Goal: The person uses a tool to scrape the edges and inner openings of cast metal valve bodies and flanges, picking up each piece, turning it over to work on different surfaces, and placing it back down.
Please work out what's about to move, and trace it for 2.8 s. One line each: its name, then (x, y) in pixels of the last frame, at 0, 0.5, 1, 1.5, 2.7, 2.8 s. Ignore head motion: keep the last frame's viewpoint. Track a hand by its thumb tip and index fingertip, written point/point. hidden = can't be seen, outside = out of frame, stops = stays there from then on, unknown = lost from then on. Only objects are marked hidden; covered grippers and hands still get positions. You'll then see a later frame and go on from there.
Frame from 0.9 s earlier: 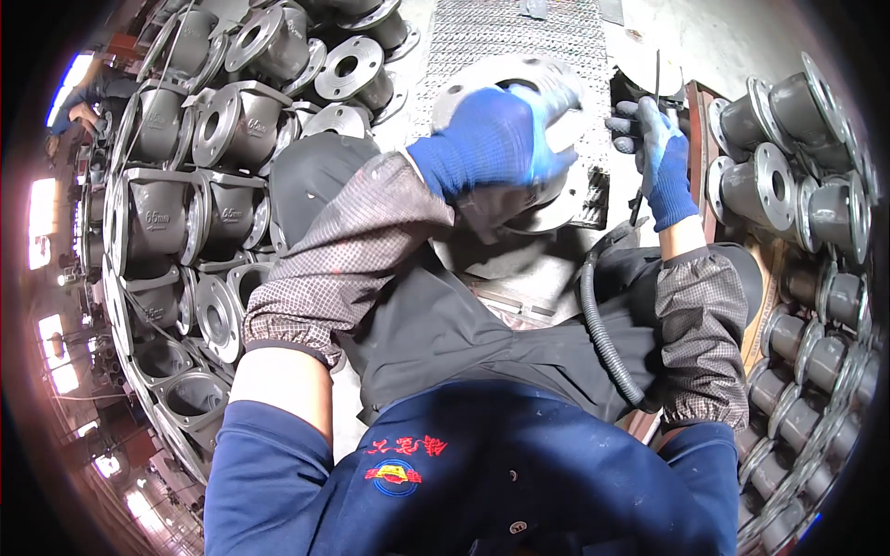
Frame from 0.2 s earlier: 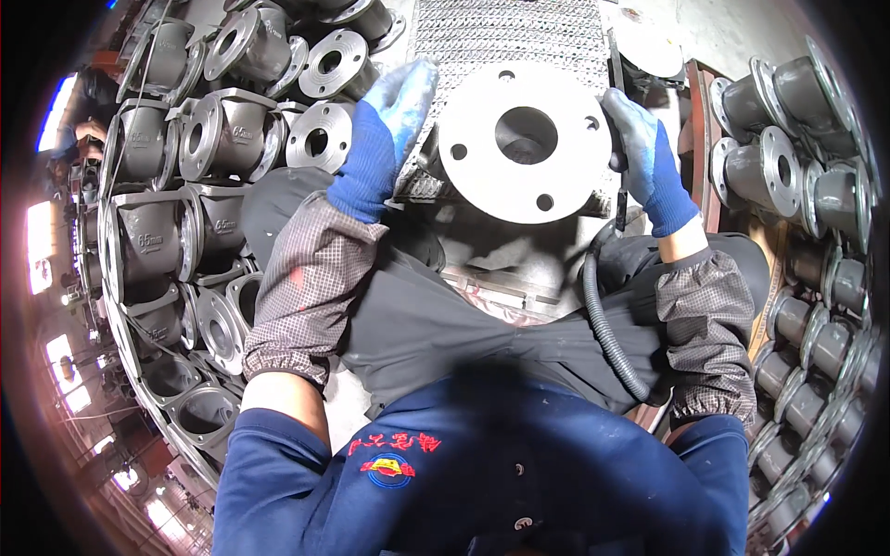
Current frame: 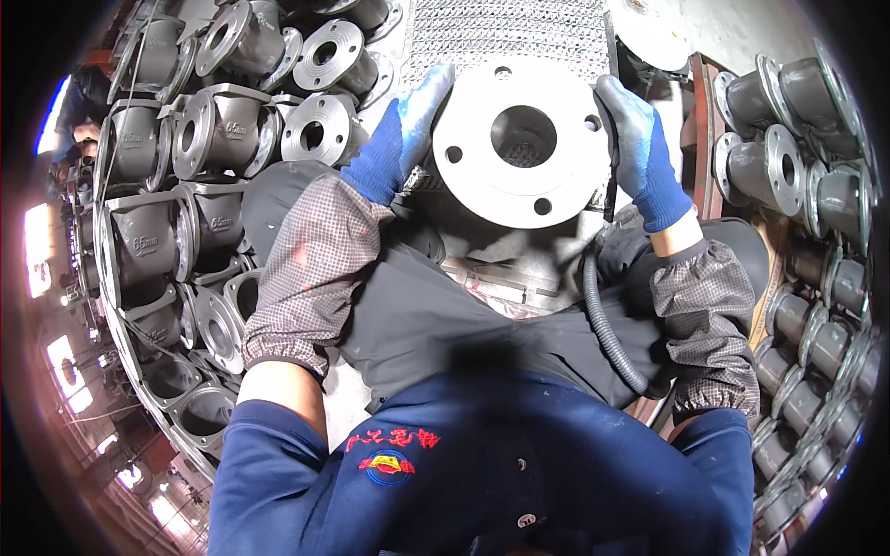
gray flanged metal valve body: (517, 146) (458, 159) (534, 144) (551, 154) (506, 98) (505, 97)
scraping tool with hose: (613, 125) (534, 89) (635, 121) (660, 157) hidden hidden
left hand: (463, 96)/(470, 67) (383, 70)/(427, 73) (483, 87)/(497, 36) (578, 73)/(570, 46) (459, 97)/(460, 86) (463, 93)/(464, 83)
right hand: (597, 96)/(590, 94) (514, 94)/(505, 93) (622, 99)/(612, 98) (655, 140)/(639, 143) (565, 44)/(553, 56) (565, 47)/(551, 57)

